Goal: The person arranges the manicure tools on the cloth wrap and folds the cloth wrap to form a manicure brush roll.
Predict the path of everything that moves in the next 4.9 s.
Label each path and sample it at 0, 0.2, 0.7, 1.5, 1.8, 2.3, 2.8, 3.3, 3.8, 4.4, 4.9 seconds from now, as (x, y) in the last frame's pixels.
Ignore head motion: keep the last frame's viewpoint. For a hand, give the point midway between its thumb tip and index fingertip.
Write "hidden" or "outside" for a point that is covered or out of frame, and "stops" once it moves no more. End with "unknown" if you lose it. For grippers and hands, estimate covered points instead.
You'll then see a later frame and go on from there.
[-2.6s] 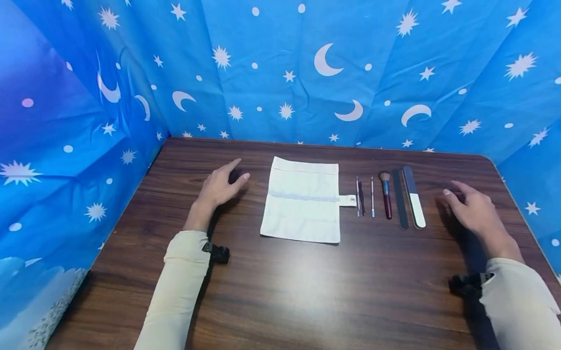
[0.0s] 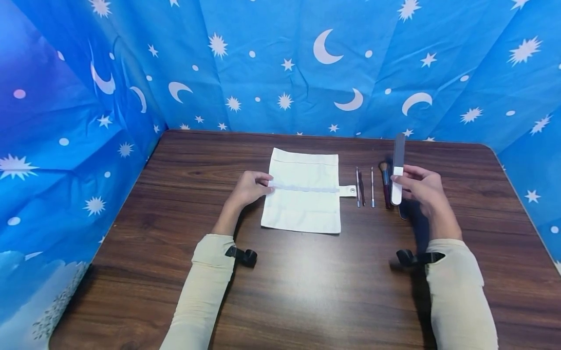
grey and white nail buffer: (398, 169) (390, 167) (363, 160) (304, 155) (299, 153) (295, 156) (292, 158) (285, 166) (282, 164) (280, 165) (280, 172)
right hand: (397, 172) (389, 170) (364, 160) (307, 156) (303, 155) (300, 157) (295, 161) (290, 169) (292, 152) (287, 151) (285, 164)

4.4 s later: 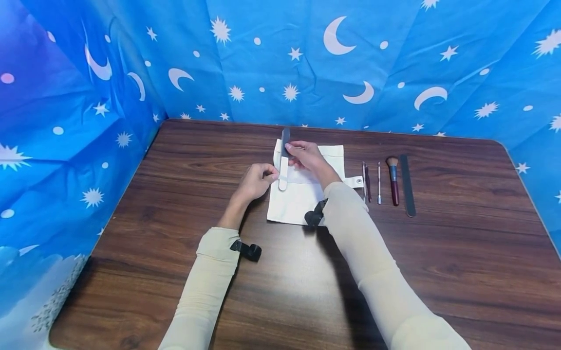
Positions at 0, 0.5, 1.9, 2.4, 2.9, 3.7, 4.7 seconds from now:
grey and white nail buffer: (284, 159) (284, 167) (281, 178) stops
black nail file: (408, 185) (408, 185) (408, 185) (408, 185) (408, 188) (408, 188) (362, 156)
left hand: (282, 174) (281, 174) (289, 176) (294, 182) stops
right hand: (291, 145) (289, 160) (319, 179) (379, 163) (413, 188) (413, 187) (367, 155)

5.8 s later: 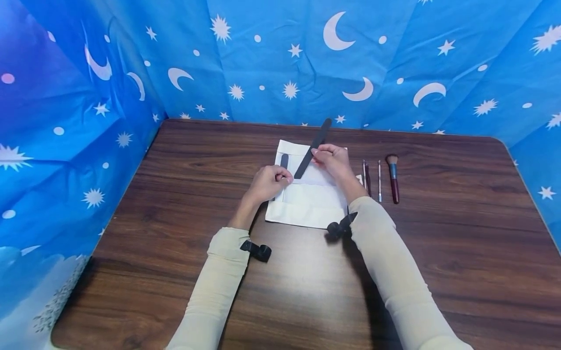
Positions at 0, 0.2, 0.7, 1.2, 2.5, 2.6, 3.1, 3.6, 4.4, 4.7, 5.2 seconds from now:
black nail file: (313, 149) (305, 158) (303, 163) (301, 164) (300, 181) stops
red-handled brush: (394, 179) (394, 179) (394, 179) (394, 179) (394, 179) (394, 179) (394, 179) (394, 179) (396, 177) (394, 163) (352, 148)
left hand: (295, 179) (295, 179) (295, 180) (295, 179) (295, 180) (296, 179) (311, 180) stops
right hand: (318, 151) (312, 156) (307, 156) (311, 145) (319, 166) (325, 165) (377, 157) (409, 166) (396, 175) (392, 159) (352, 144)

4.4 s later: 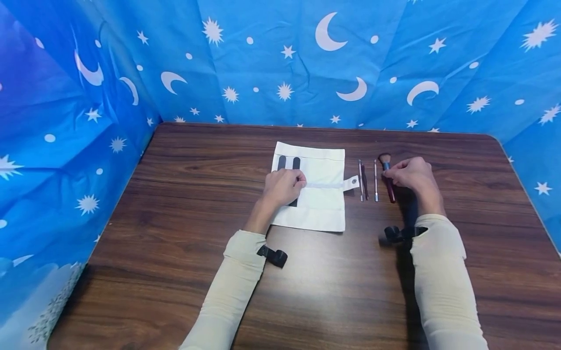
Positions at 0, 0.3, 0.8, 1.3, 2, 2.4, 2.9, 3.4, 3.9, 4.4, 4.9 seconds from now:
red-handled brush: (388, 177) (386, 163) (344, 149) (316, 155) (312, 162) (313, 163) (309, 185) stops
left hand: (309, 183) (309, 182) (308, 183) (307, 184) (308, 183) (309, 182) (310, 182) (310, 183) (317, 183) stops
right hand: (391, 174) (387, 158) (347, 144) (321, 151) (318, 152) (318, 153) (317, 177) (321, 173) (358, 162) (388, 162) (384, 174)

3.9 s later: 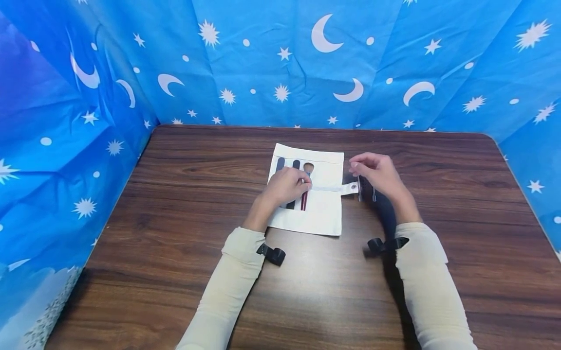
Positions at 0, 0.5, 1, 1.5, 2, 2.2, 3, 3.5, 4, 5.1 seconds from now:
silver cuticle pusher: (373, 192) (373, 192) (378, 181) (380, 180) (377, 175) (375, 172) (334, 157) (323, 165) (320, 172) (319, 190)
right hand: (355, 163) (385, 163) (381, 174) (379, 173) (376, 167) (377, 163) (337, 146) (326, 157) (325, 154) (325, 179)

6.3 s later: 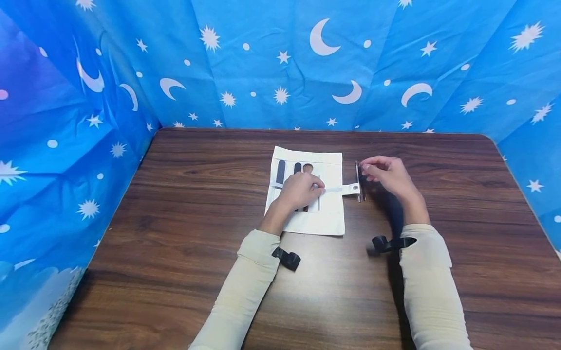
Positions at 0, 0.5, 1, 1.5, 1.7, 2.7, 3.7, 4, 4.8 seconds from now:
dark red tweezers: (362, 184) (362, 183) (366, 182) (366, 180) (365, 178) (356, 160) (331, 169) (331, 171) (329, 179)
right hand: (366, 166) (367, 176) (369, 175) (367, 174) (369, 173) (357, 154) (337, 157) (336, 160) (335, 164)

